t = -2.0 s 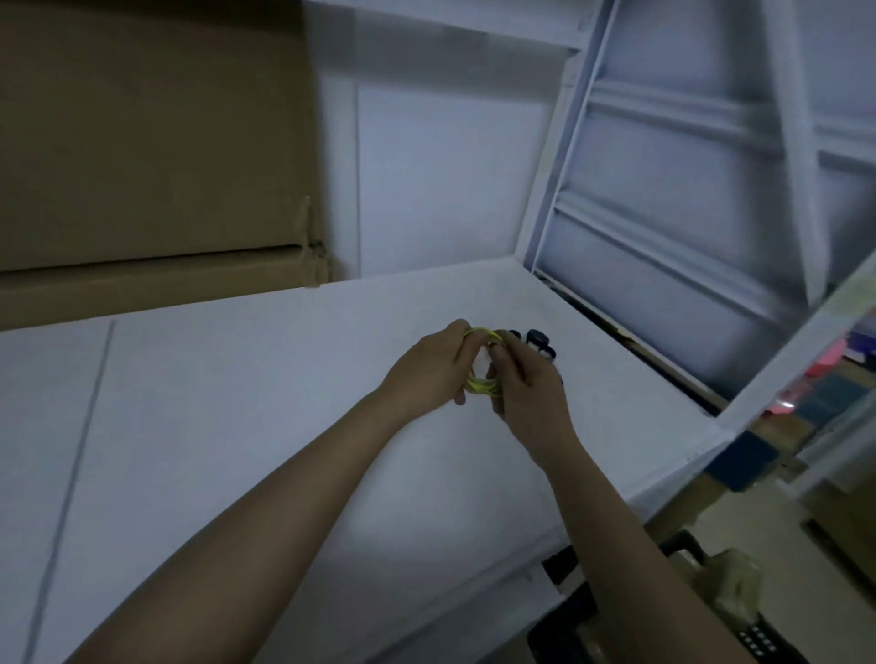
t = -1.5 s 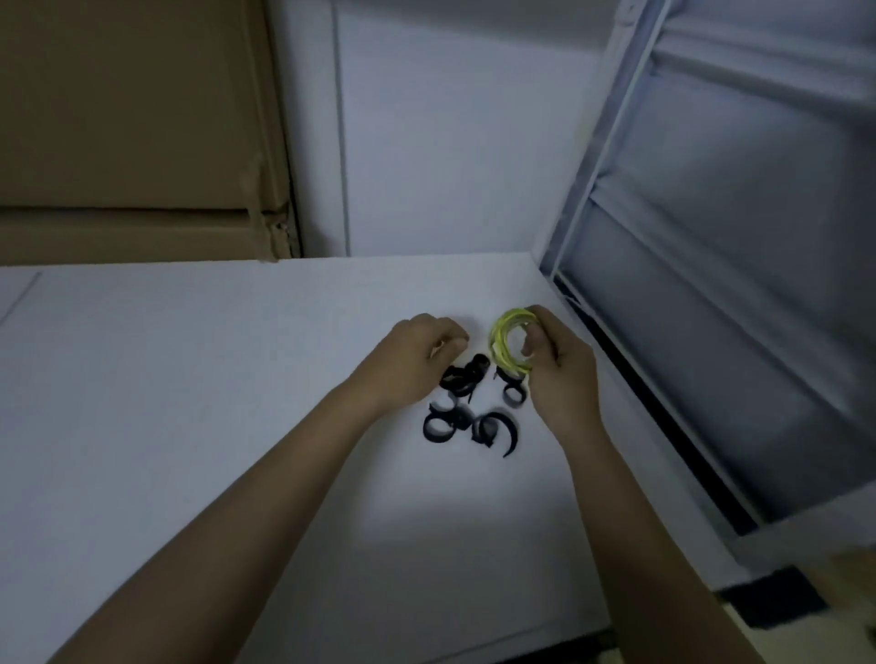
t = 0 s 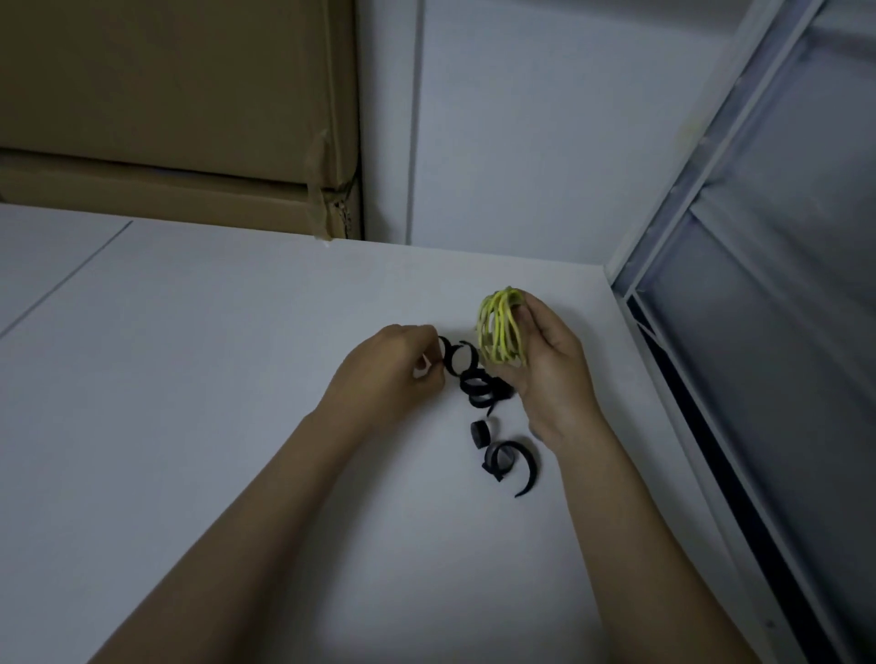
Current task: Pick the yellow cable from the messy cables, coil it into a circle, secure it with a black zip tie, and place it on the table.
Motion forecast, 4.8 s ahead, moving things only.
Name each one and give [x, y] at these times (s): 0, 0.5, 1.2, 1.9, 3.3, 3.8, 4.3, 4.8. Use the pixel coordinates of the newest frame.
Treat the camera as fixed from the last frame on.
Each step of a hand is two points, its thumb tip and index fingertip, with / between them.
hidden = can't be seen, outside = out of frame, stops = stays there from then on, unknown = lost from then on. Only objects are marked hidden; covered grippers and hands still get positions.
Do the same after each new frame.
coiled yellow cable: [502, 326] [496, 299] [472, 325] [463, 340] [455, 357] [465, 360] stops
short black strap tie: [443, 350] [418, 316] [445, 311] [455, 293] [447, 301] [459, 311] [466, 320] [464, 323]
curled black strap tie: [463, 359] [484, 301] stops
left hand: [436, 365]/[433, 362] [408, 326]/[408, 324] [445, 329]/[449, 328] [433, 318]/[454, 306] [446, 332]/[462, 312] [456, 345]/[465, 319] stops
right hand: [512, 308]/[495, 295] [513, 282]/[491, 269] [485, 302]/[467, 293] [481, 315]/[458, 305] [467, 342]/[459, 314] [471, 329]/[465, 323] [468, 339]/[467, 322] [471, 333]/[466, 330]

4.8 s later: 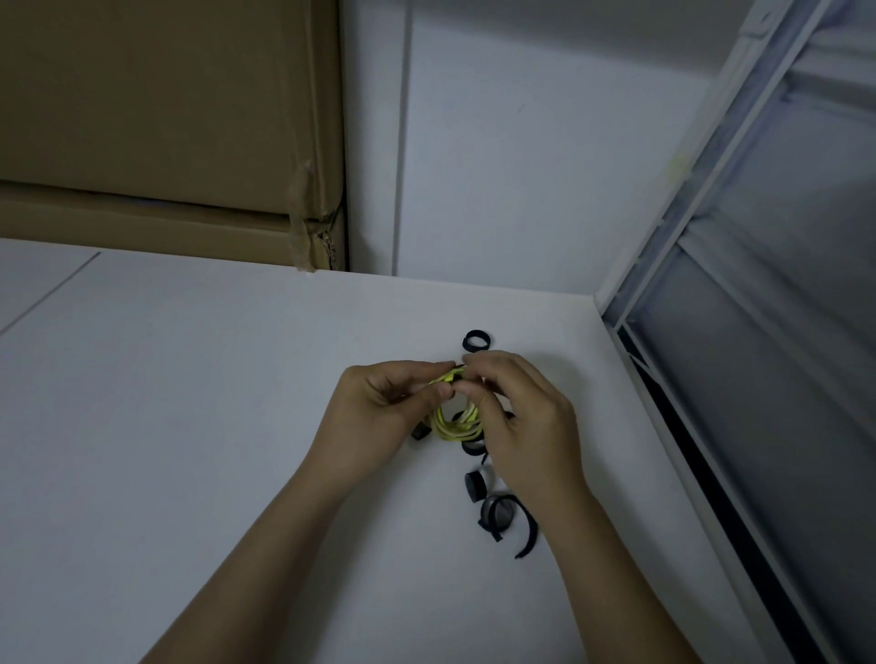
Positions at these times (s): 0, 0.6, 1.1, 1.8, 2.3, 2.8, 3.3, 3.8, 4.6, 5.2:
coiled yellow cable: [456, 407] [405, 370] [393, 363] [428, 373] [419, 371] [413, 367] [419, 370] [440, 392] [432, 391] [445, 398]
short black strap tie: [458, 372] [479, 380] [472, 394] stops
curled black strap tie: [476, 341] [476, 341] [476, 341] [446, 307] [423, 337] [412, 347] [420, 343] [429, 349] [428, 348] [443, 355]
left hand: [446, 386]/[460, 365] [384, 353]/[387, 332] [371, 347]/[373, 330] [401, 356]/[410, 330] [397, 353]/[406, 329] [387, 348]/[397, 321] [400, 352]/[403, 317] [435, 370]/[439, 347] [430, 361]/[441, 335] [436, 368]/[442, 353]
right hand: [465, 378]/[459, 375] [488, 372]/[481, 377] [499, 341]/[491, 337] [458, 295]/[447, 288] [419, 318]/[426, 323] [408, 350]/[398, 326] [409, 338]/[407, 323] [424, 346]/[423, 335] [448, 338]/[431, 333] [464, 320]/[452, 349]

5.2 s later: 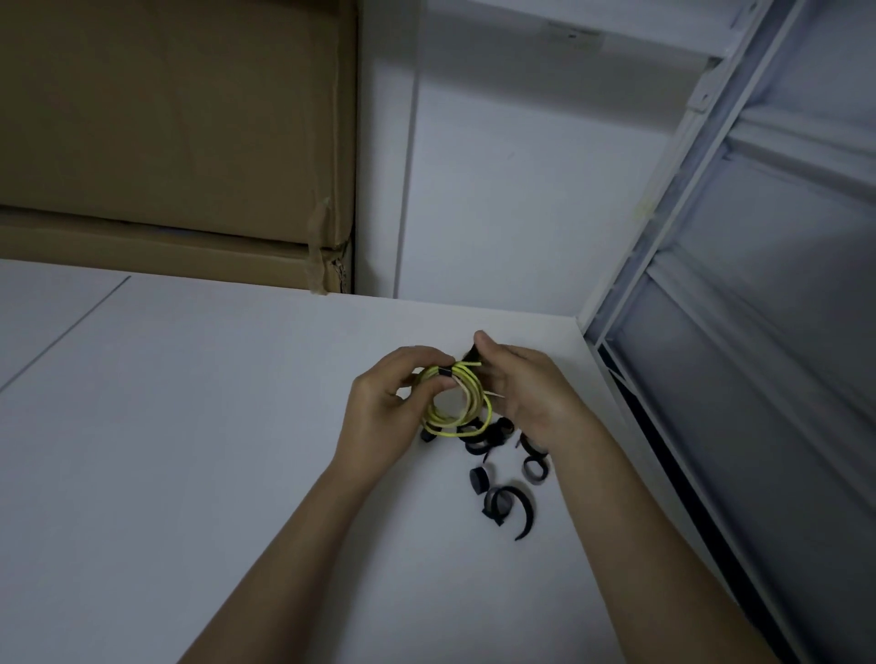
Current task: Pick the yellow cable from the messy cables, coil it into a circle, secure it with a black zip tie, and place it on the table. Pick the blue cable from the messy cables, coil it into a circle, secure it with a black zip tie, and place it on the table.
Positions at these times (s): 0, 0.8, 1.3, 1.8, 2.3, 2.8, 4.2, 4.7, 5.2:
coiled yellow cable: [456, 401] [447, 416] [445, 407] [462, 402] [498, 387] [556, 337] [568, 346] hidden hidden
curled black strap tie: [457, 364] [444, 378] [438, 385] [454, 376] [488, 359] [541, 313] [556, 333] hidden hidden
left hand: [448, 376]/[454, 364] [449, 396]/[449, 383] [441, 388]/[424, 367] [441, 383]/[454, 354] [484, 365]/[488, 358] [539, 325]/[530, 336] [118, 349]/[95, 333] outside outside
right hand: [470, 337]/[459, 361] [442, 352]/[449, 378] [454, 399]/[434, 370] [472, 377]/[449, 356] [498, 365]/[487, 303] [555, 336]/[551, 322] [311, 312]/[312, 282] outside outside

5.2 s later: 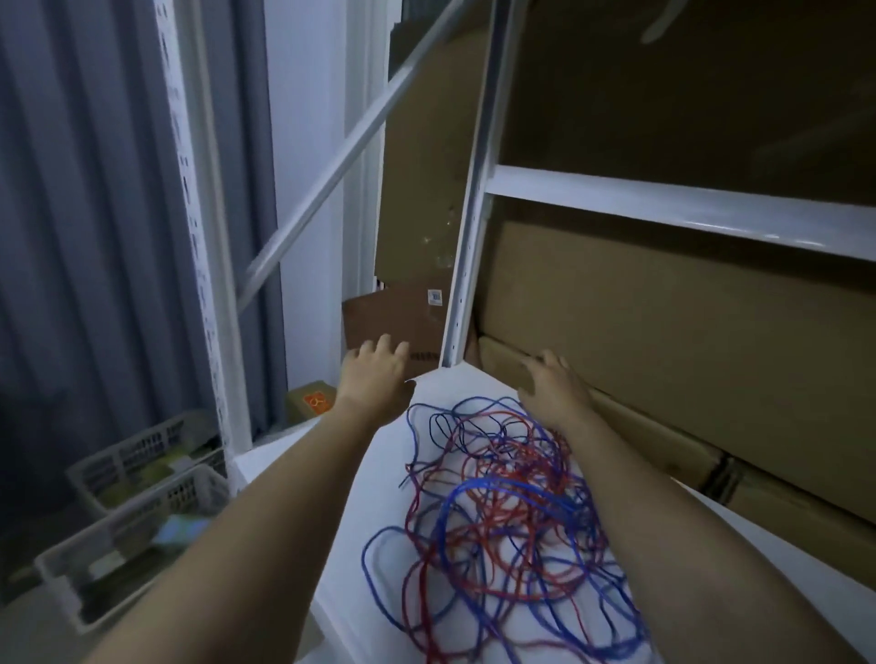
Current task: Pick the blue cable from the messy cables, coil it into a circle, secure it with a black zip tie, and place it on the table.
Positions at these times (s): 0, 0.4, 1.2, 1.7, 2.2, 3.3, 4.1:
thin blue cable: [472, 435] [472, 435] [482, 444] [543, 330] [648, 364] [643, 217] [557, 356]
left hand: [413, 373]/[404, 339] [417, 382]/[415, 357] [428, 421]/[435, 424] [471, 333]/[468, 339] [545, 299]/[561, 265] [536, 169]/[534, 180] [526, 310]/[529, 325]
right hand: [522, 386]/[522, 360] [444, 388]/[455, 386] [442, 429]/[454, 404] [504, 308]/[503, 298] [608, 315]/[623, 247] [651, 232]/[639, 244] [519, 360]/[518, 349]

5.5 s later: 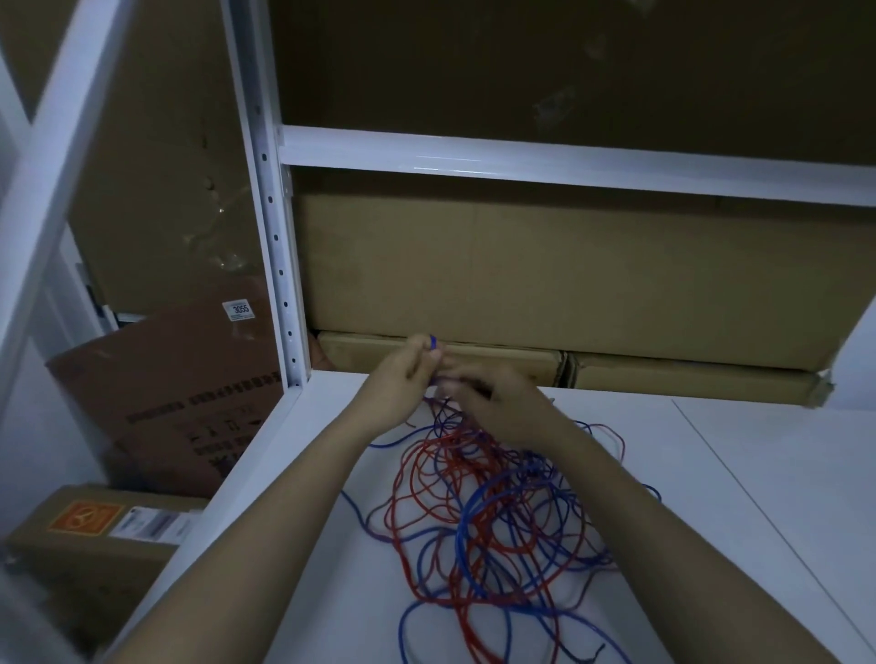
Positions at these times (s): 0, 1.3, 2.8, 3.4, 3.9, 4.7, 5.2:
thin blue cable: [434, 350] [430, 234] [454, 260] [453, 336] [420, 329] [423, 319] [448, 326]
tangled red cable: [458, 513] [458, 513] [458, 513] [458, 513] [451, 465] [453, 466] [458, 460]
left hand: [437, 348]/[441, 366] [418, 216]/[439, 221] [427, 286]/[445, 296] [473, 341]/[451, 365] [384, 352]/[379, 365] [379, 338]/[364, 343] [465, 362]/[424, 370]
right hand: [446, 380]/[431, 391] [499, 209]/[490, 228] [478, 310]/[488, 335] [468, 290]/[463, 304] [500, 297]/[488, 312] [532, 303]/[526, 319] [516, 264]/[506, 278]

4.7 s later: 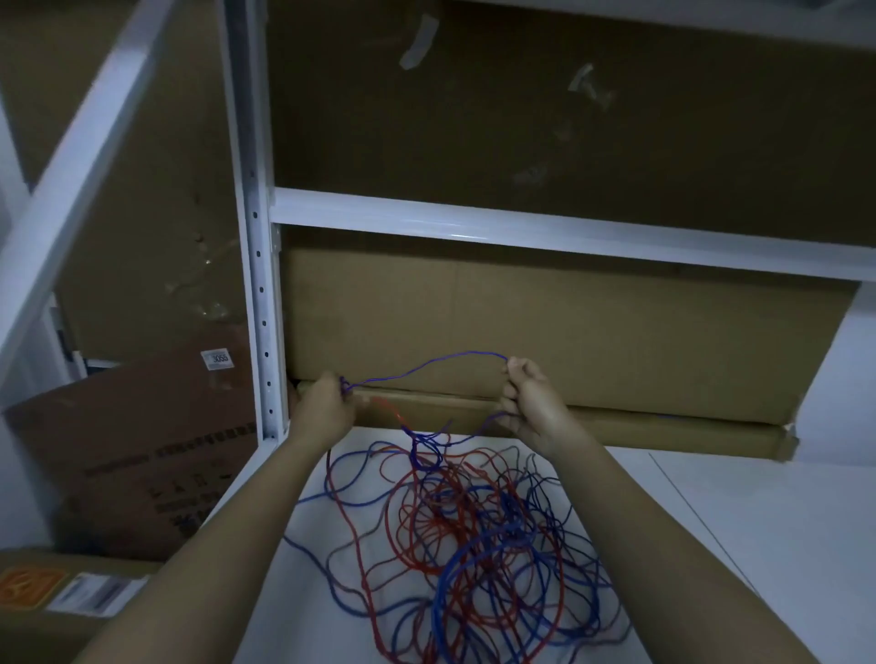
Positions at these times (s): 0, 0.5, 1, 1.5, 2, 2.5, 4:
thin blue cable: [404, 374] [428, 383] [454, 372] [464, 412] [440, 399] [393, 342] [420, 401]
tangled red cable: [431, 527] [436, 522] [460, 512] [467, 516] stops
left hand: [360, 391]/[345, 397] [444, 419]/[404, 427] [440, 427]/[431, 425] [460, 420]/[436, 442] [433, 375]/[436, 401] [387, 315]/[413, 320] [408, 400]/[407, 423]
right hand: [510, 360]/[504, 376] [494, 324]/[484, 338] [519, 295]/[513, 304] [536, 384]/[526, 402] [520, 425]/[512, 391] [394, 406]/[389, 418] [441, 398]/[435, 404]

